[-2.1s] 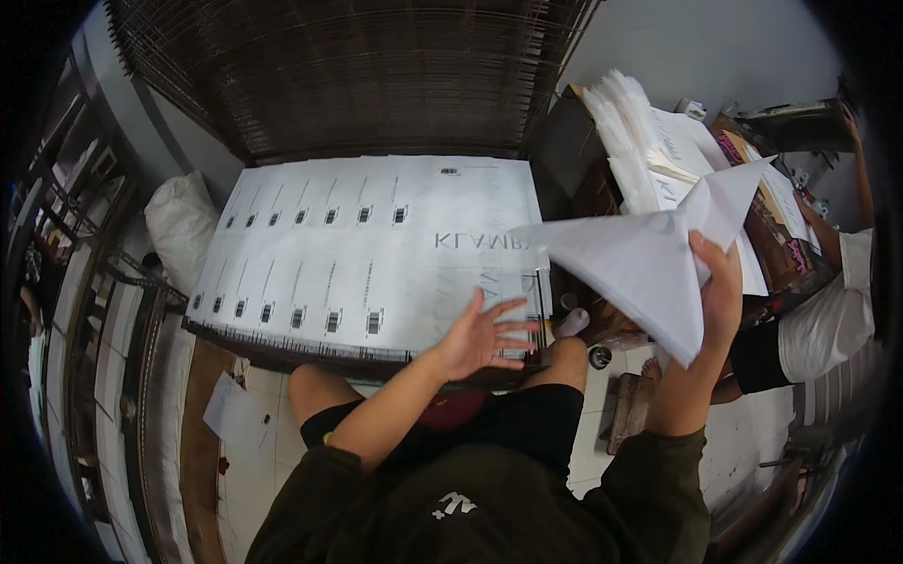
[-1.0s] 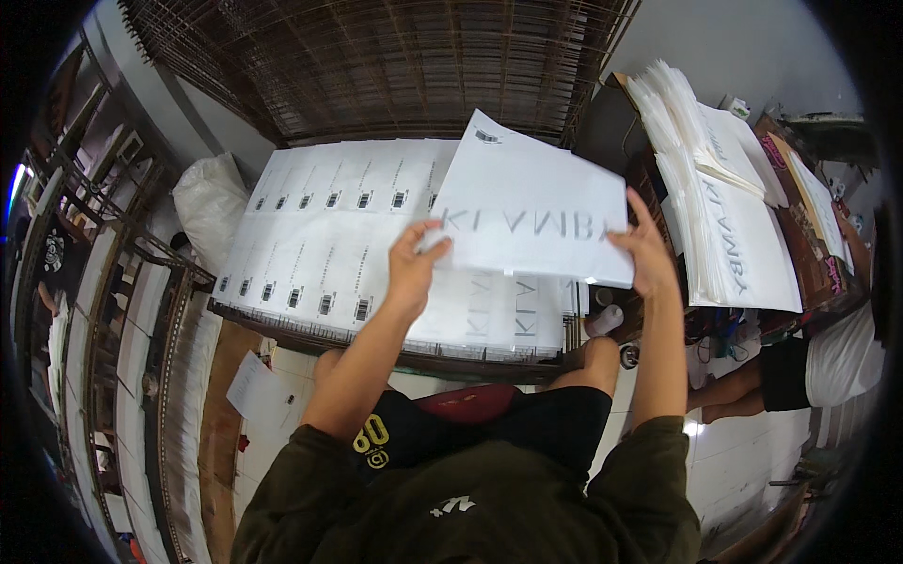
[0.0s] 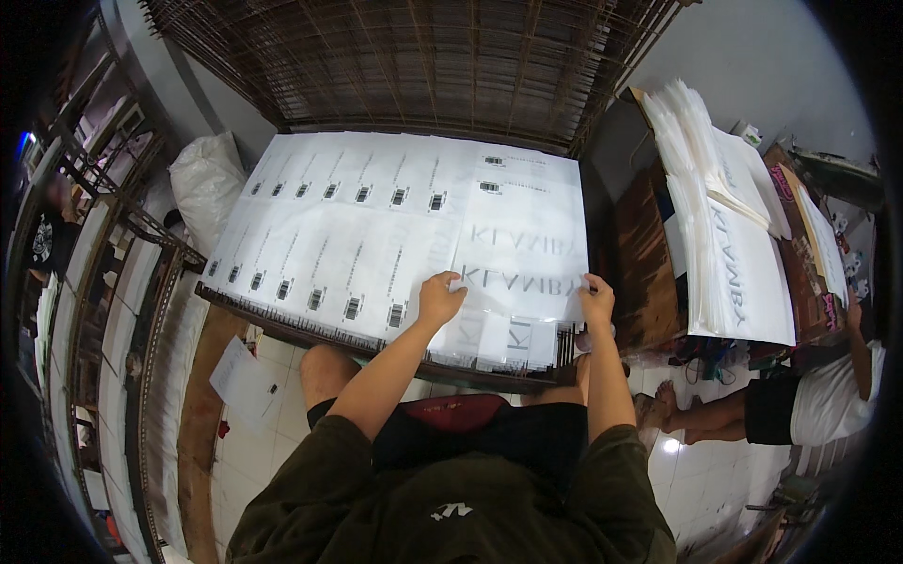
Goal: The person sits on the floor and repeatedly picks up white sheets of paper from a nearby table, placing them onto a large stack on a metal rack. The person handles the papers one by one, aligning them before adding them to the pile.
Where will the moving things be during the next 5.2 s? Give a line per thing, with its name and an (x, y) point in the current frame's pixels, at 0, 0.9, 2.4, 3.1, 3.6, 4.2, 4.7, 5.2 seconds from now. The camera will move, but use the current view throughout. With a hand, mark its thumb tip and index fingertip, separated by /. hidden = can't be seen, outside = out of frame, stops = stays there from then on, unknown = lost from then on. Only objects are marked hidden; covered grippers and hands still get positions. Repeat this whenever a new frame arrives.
metal wire rack shelf: (416, 65) (405, 16) (399, 227) (398, 241) stops
white printed KLAMBY sheet: hidden hidden hidden (835, 253) (835, 253) (755, 182) (359, 172) (246, 178)
left hand: (464, 291)/(456, 277) (445, 416)/(440, 394) (430, 421)/(426, 402) (436, 418)/(432, 397) (443, 424)/(438, 400) (452, 435)/(448, 411) (453, 434)/(452, 413) (486, 416)/(486, 396)
right hand: (581, 288)/(587, 276) outside (535, 374)/(551, 361) (790, 246)/(781, 248) (790, 213)/(776, 243) (763, 112)/(792, 116) (381, 96)/(333, 92) (265, 79)/(246, 74)

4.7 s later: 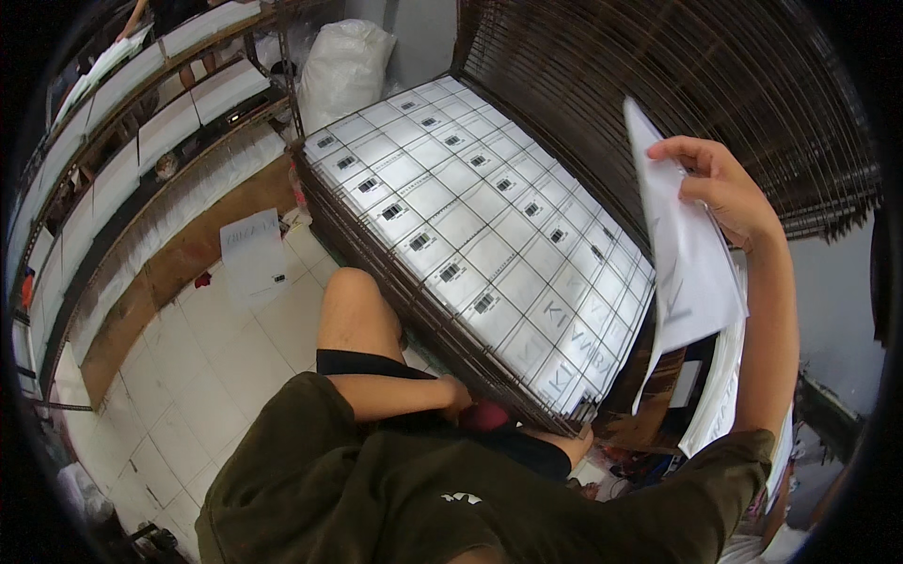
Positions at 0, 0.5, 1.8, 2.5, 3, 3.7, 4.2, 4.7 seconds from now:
white printed KLAMBY sheet: (684, 247) (455, 101) (461, 125) stops
white printed KLAMBY sheet: hidden hidden hidden hidden hidden (797, 440) (765, 422) (789, 335)
left hand: (453, 426)/(459, 407) (495, 427)/(500, 411) (504, 423)/(519, 418) (497, 429)/(507, 423) (480, 442)/(492, 432) (462, 429)/(471, 417) (474, 421)/(482, 409) (476, 434)/(484, 418)
right hand: (692, 199)/(656, 154) (551, 51)/(527, 27) (513, 155)/(523, 150) (429, 162)/(432, 142) (481, 396)/(475, 377) (741, 425)/(739, 433) (763, 402)/(746, 422) (829, 302)/(843, 300)

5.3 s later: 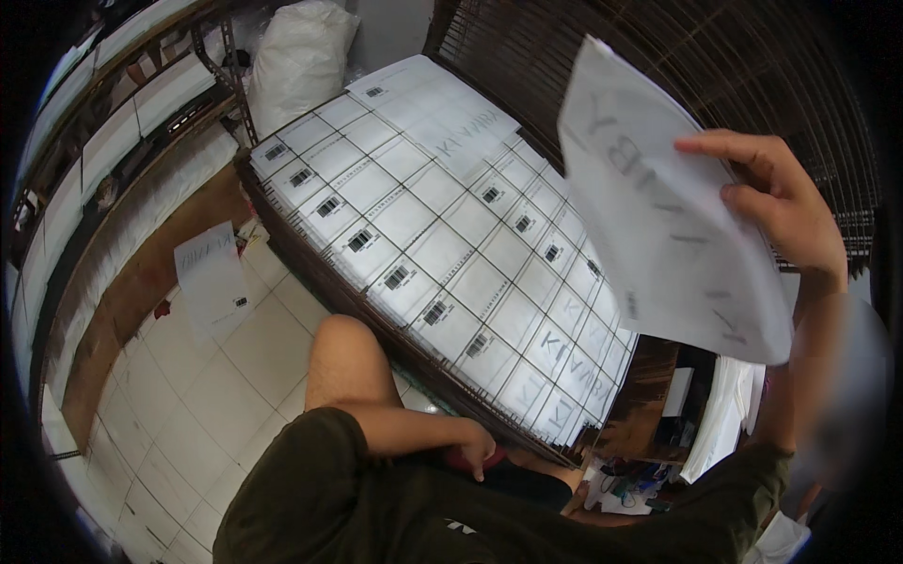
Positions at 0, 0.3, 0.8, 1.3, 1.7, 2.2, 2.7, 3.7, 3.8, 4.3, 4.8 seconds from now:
white printed KLAMBY sheet: (663, 219) (534, 140) (463, 125) (461, 134) (458, 135) (466, 137) stops
white printed KLAMBY sheet: hidden hidden hidden hidden hidden hidden hidden (791, 458) (791, 458) (763, 429) (778, 386)
left hand: (476, 481)/(471, 460) (482, 484)/(480, 463) (497, 484)/(506, 462) (496, 463)/(504, 455) (494, 462)/(500, 455) (490, 483)/(492, 466) (493, 465)/(494, 461) (457, 462)/(462, 436) (458, 462)/(462, 435) (465, 460)/(465, 433) (471, 469)/(476, 443)
right hand: (738, 202)/(694, 149) (643, 80)/(609, 36) (537, 172)/(546, 157) (527, 177)/(541, 164) (528, 174)/(547, 162) (600, 325)/(612, 308) (571, 438)/(597, 429) (665, 443)/(685, 434) (723, 439)/(734, 435) (761, 416)/(745, 423) (833, 353)/(848, 353)

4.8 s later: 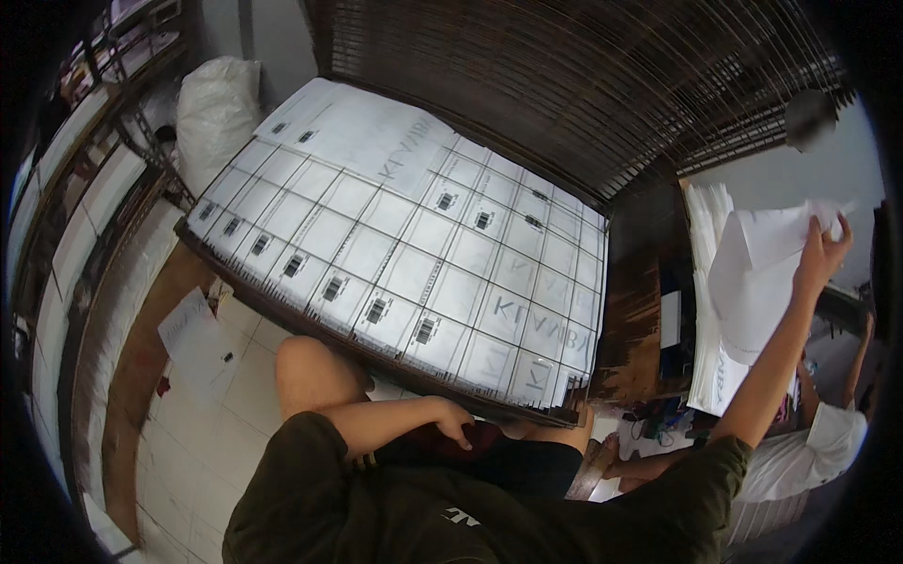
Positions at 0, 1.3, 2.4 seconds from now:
white printed KLAMBY sheet: (759, 275) (385, 147) (390, 148)
left hand: (467, 452)/(470, 425) (481, 453)/(486, 429) (486, 454)/(492, 430)
right hand: (812, 220)/(830, 215) (467, 178)/(482, 157) (463, 179)/(477, 160)

